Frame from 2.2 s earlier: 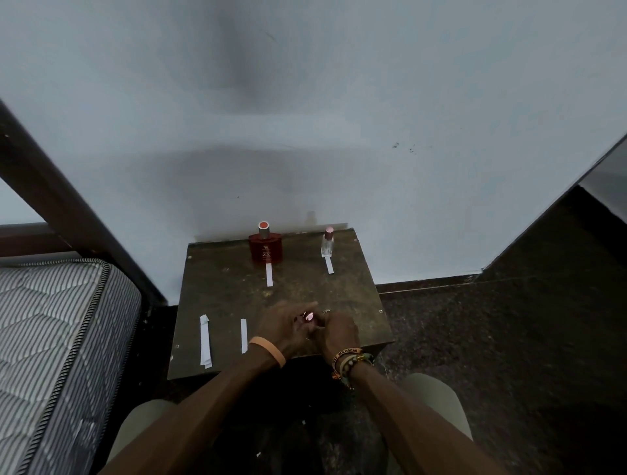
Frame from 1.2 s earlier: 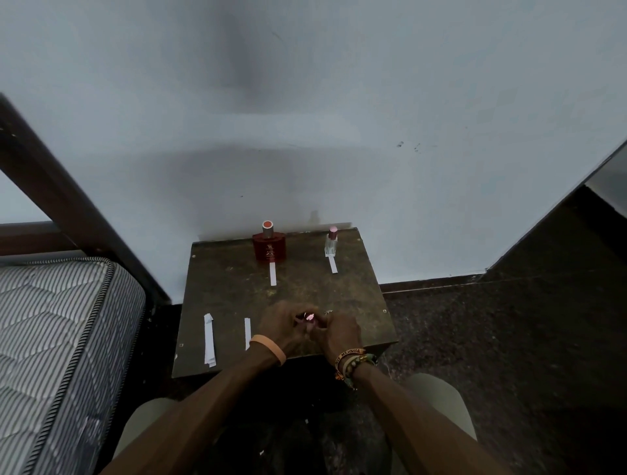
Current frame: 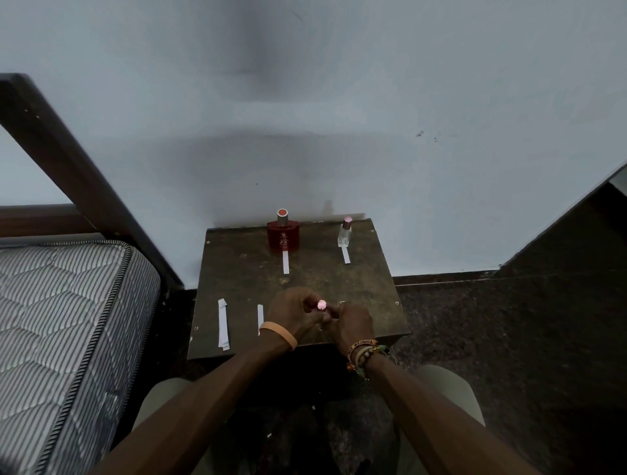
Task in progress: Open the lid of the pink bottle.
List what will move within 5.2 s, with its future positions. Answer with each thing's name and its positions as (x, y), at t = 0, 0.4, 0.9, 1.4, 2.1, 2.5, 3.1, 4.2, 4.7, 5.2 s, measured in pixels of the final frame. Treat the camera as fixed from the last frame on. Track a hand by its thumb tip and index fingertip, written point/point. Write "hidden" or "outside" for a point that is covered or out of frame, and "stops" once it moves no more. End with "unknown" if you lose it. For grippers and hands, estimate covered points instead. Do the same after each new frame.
shiny pink bottle cap: (321, 306) (322, 305) (321, 307) (320, 306) (320, 307) (321, 302) (314, 277) (214, 256) (209, 274) (210, 279)
left hand: (327, 317)/(322, 308) (329, 318)/(327, 300) (323, 316)/(331, 306) (325, 318)/(326, 296) (326, 317)/(328, 298) (324, 315)/(328, 301) (323, 284)/(321, 270) (213, 262)/(213, 250) (212, 279)/(211, 271) (207, 287)/(207, 274)
right hand: (321, 312)/(322, 307) (321, 310)/(324, 311) (323, 312)/(324, 310) (320, 310)/(321, 309) (319, 311)/(321, 309) (318, 314)/(319, 306) (323, 275)/(318, 268) (219, 257)/(217, 252) (213, 276)/(213, 270) (214, 280)/(216, 271)

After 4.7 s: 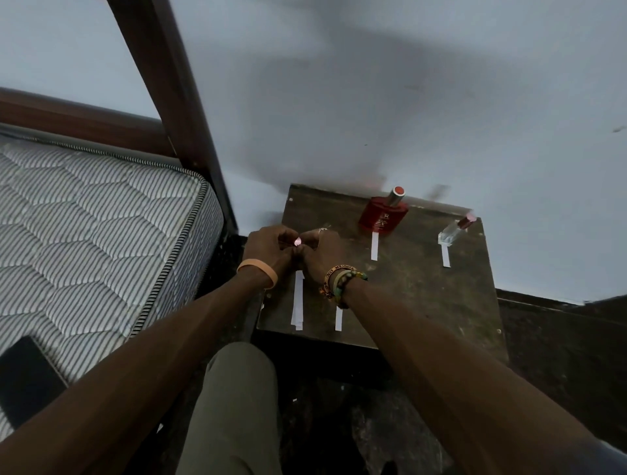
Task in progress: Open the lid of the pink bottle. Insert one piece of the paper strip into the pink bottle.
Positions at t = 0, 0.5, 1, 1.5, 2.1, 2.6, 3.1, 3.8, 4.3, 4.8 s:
pink perfume bottle: (413, 324) (413, 324) (413, 324) (413, 324) (413, 324) (413, 324) (412, 322) (451, 308) (543, 364) (537, 380)
white paper strip: (339, 319) (339, 319) (339, 319) (339, 319) (355, 298) (404, 295) (403, 318) (429, 286) (484, 305) (494, 339)
left hand: (299, 248)/(299, 237) (287, 253)/(290, 238) (332, 261)/(330, 254) (343, 291)/(342, 286) (354, 273)/(352, 266) (402, 266)/(395, 266) (397, 290)/(399, 294) (417, 247)/(412, 244) (462, 248)/(449, 240) (470, 260)/(450, 250)
right hand: (300, 245)/(300, 237) (298, 248)/(300, 237) (360, 262)/(354, 257) (359, 280)/(360, 276) (358, 274)/(363, 266) (442, 270)/(436, 258) (409, 333)/(413, 309) (462, 301)/(467, 275) (570, 361)/(534, 291) (525, 380)/(546, 308)

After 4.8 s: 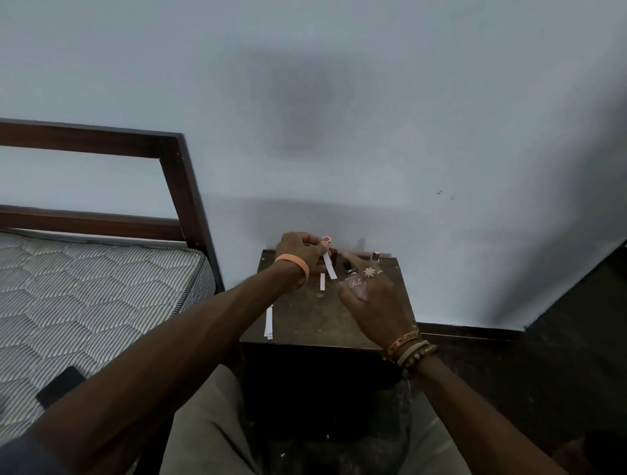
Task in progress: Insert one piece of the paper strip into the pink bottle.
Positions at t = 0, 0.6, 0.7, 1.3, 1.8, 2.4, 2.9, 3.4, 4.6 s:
pink perfume bottle: (356, 285) (334, 280) (334, 280) (331, 279) (328, 278) (336, 296) (335, 308) (353, 304) (369, 320)
white paper strip: (329, 265) (319, 268) (318, 269) (315, 265) (314, 268) (307, 273) (317, 311) (342, 307) (267, 280)
left hand: (326, 244)/(322, 244) (318, 248)/(316, 249) (317, 249)/(315, 250) (314, 246)/(313, 247) (316, 250)/(313, 251) (306, 256)/(305, 255) (318, 293)/(320, 291) (342, 295)/(342, 295) (266, 269)/(267, 269)
right hand: (342, 279)/(346, 250) (323, 282)/(324, 253) (324, 277)/(326, 248) (321, 285)/(323, 259) (319, 277)/(321, 257) (320, 296)/(335, 267) (331, 307)/(336, 290) (346, 299)/(351, 295) (310, 273)/(312, 261)

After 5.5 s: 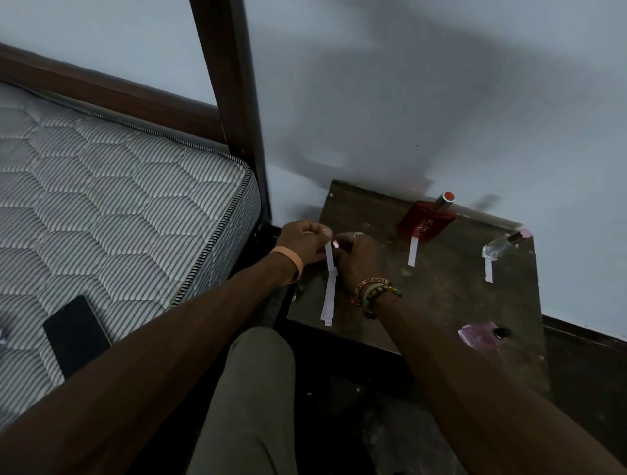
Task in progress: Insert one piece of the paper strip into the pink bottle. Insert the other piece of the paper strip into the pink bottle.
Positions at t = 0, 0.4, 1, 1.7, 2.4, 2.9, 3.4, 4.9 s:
shiny pink bottle cap: (336, 245) (454, 268) (532, 338) (519, 341) stops
white paper strip: (330, 258) (439, 281) (512, 359) (495, 364) (482, 349) (454, 361) (530, 345) (567, 442)
left hand: (329, 234)/(330, 233) (444, 254)/(447, 252) (527, 331)/(526, 330) (508, 339)/(509, 337) (495, 324)/(499, 321) (500, 333)/(484, 304) (441, 278)/(436, 263) (468, 242)/(454, 208)
right hand: (337, 247)/(334, 238) (457, 269)/(446, 250) (530, 340)/(515, 319) (510, 344)/(504, 326) (563, 319)/(552, 302) (505, 335)/(497, 342) (578, 337)/(533, 344) (602, 359)/(619, 403)

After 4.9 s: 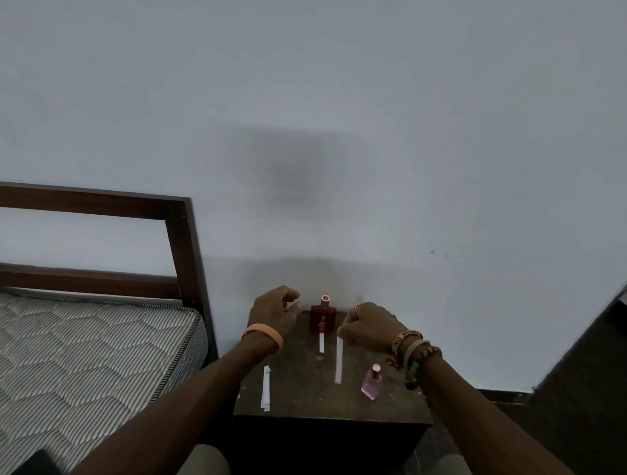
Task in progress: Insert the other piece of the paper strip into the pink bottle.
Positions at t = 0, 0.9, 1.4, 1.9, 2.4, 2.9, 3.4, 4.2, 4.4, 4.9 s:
white paper strip: (339, 359) (331, 302) (327, 342) (339, 353) (330, 336) (320, 319) (330, 348) (319, 319) (316, 322) (327, 348)
left hand: (301, 301)/(296, 291) (296, 299)/(292, 291) (297, 301)/(292, 292) (297, 305)/(292, 294) (298, 305)/(292, 294) (294, 308)/(290, 300) (290, 308)/(286, 300) (292, 313)/(289, 307) (290, 311)/(288, 306) (287, 309)/(284, 303)
right hand: (340, 323)/(342, 333) (332, 299)/(331, 305) (331, 327)/(335, 335) (338, 327)/(343, 337) (333, 305)/(329, 313) (333, 297)/(330, 306) (330, 330)/(334, 339) (328, 321)/(328, 327) (328, 299)/(325, 310) (324, 330)/(328, 338)

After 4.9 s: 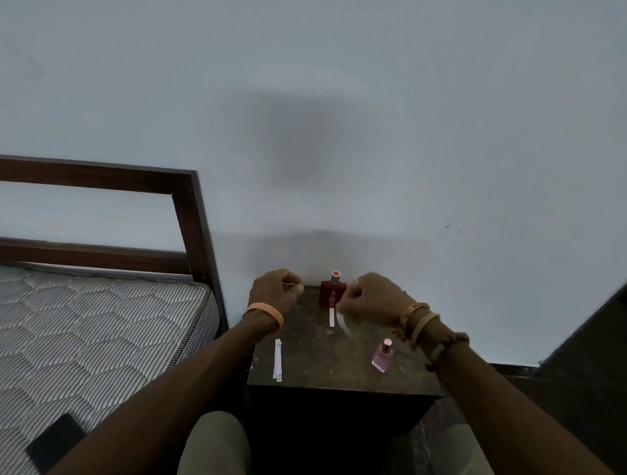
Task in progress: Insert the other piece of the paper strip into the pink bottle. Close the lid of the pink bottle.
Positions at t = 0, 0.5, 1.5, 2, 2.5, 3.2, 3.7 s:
white paper strip: (343, 323) (337, 334) (303, 331) (290, 318) (288, 314) stops
left hand: (300, 283)/(297, 278) (302, 294)/(300, 290) (297, 317)/(297, 315) (286, 302)/(285, 301) (290, 302)/(284, 305) (284, 305)/(282, 302) (335, 312)/(332, 300)
right hand: (338, 305)/(343, 313) (345, 307)/(347, 314) (304, 314)/(306, 319) (292, 304)/(294, 307) (289, 300)/(289, 306) (296, 295)/(294, 295) (341, 283)/(339, 280)

